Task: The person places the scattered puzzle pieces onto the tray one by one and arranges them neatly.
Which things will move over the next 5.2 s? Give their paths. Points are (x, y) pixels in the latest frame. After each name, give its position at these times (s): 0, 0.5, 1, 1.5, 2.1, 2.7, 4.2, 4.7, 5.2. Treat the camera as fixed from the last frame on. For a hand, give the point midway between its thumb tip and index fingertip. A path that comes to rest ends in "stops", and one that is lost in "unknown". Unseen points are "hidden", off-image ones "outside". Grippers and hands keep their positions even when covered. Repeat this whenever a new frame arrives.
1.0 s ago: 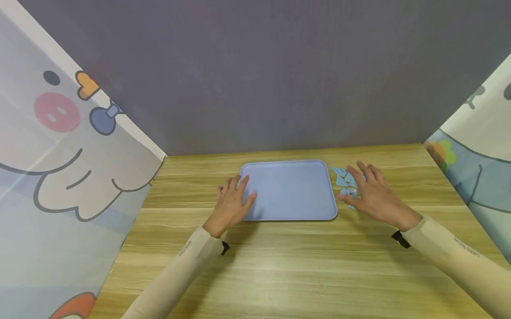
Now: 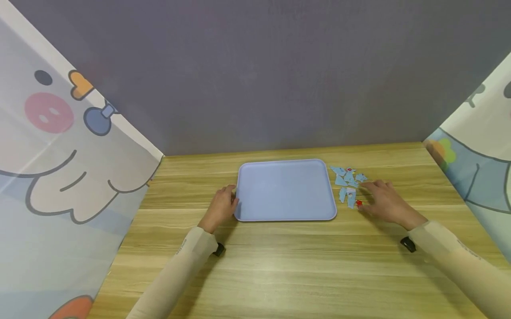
red and yellow puzzle piece: (360, 204) (360, 204) (361, 203) (362, 203) (360, 197) (348, 188) (290, 179) (278, 177) (265, 177)
right hand: (364, 199) (370, 204) (367, 207) (366, 207) (364, 202) (352, 193) (290, 183) (279, 181) (265, 180)

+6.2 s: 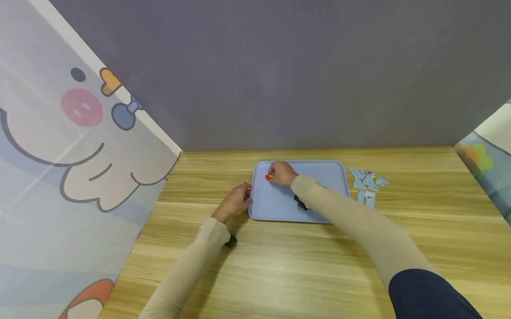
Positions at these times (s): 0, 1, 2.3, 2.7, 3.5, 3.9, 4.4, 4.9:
right hand: (268, 179) (298, 170) (346, 162) (362, 165) (364, 176) (361, 179) (360, 187) (362, 193)

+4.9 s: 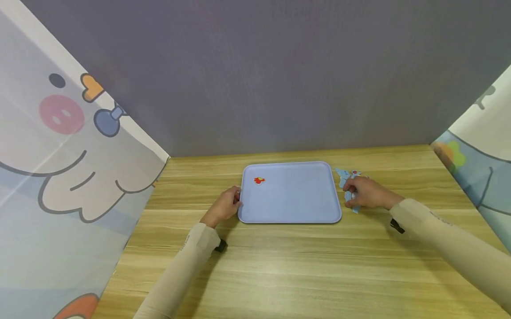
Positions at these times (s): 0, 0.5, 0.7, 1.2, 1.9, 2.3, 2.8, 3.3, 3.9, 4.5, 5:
narrow light blue puzzle piece: (348, 196) (349, 192) (349, 188) (343, 184) (327, 179) (308, 178) (294, 177) (283, 177) (275, 179) (271, 180) (271, 181)
right hand: (349, 201) (351, 196) (352, 193) (346, 187) (327, 182) (307, 181) (291, 179) (280, 179) (272, 182) (269, 182) (277, 177)

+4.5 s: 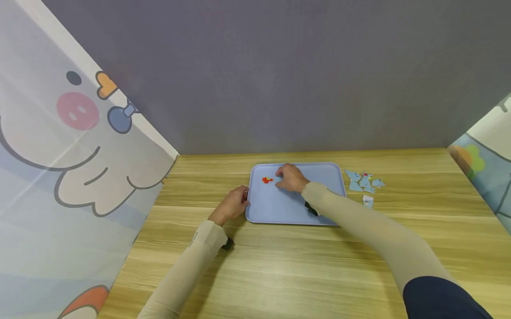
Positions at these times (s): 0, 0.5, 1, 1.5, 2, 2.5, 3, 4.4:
right hand: (277, 182) (285, 177) (305, 174) (331, 168) (349, 173) (363, 184) (363, 187) (370, 185)

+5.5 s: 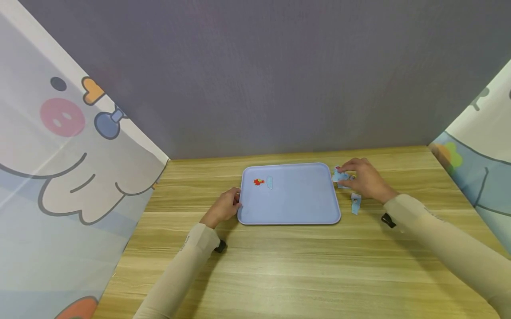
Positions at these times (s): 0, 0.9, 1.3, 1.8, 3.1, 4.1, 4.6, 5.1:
light blue puzzle piece with red spot: (337, 175) (317, 174) (304, 176) (290, 180) (280, 182) stops
right hand: (343, 179) (321, 178) (308, 180) (293, 185) (283, 186) (313, 173) (329, 170) (346, 174)

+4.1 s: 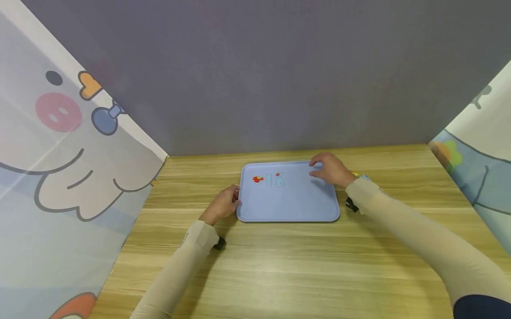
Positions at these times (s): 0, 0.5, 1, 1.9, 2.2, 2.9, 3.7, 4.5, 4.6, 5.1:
pointed light blue puzzle piece: (342, 172) (342, 172) (342, 172) (342, 173) (341, 172) (341, 171) (339, 168) (308, 175) (302, 177) (299, 178)
right hand: (313, 171) (329, 167) (346, 172) (345, 175) (344, 174) (345, 173) (346, 164) (310, 171) (305, 173) (303, 176)

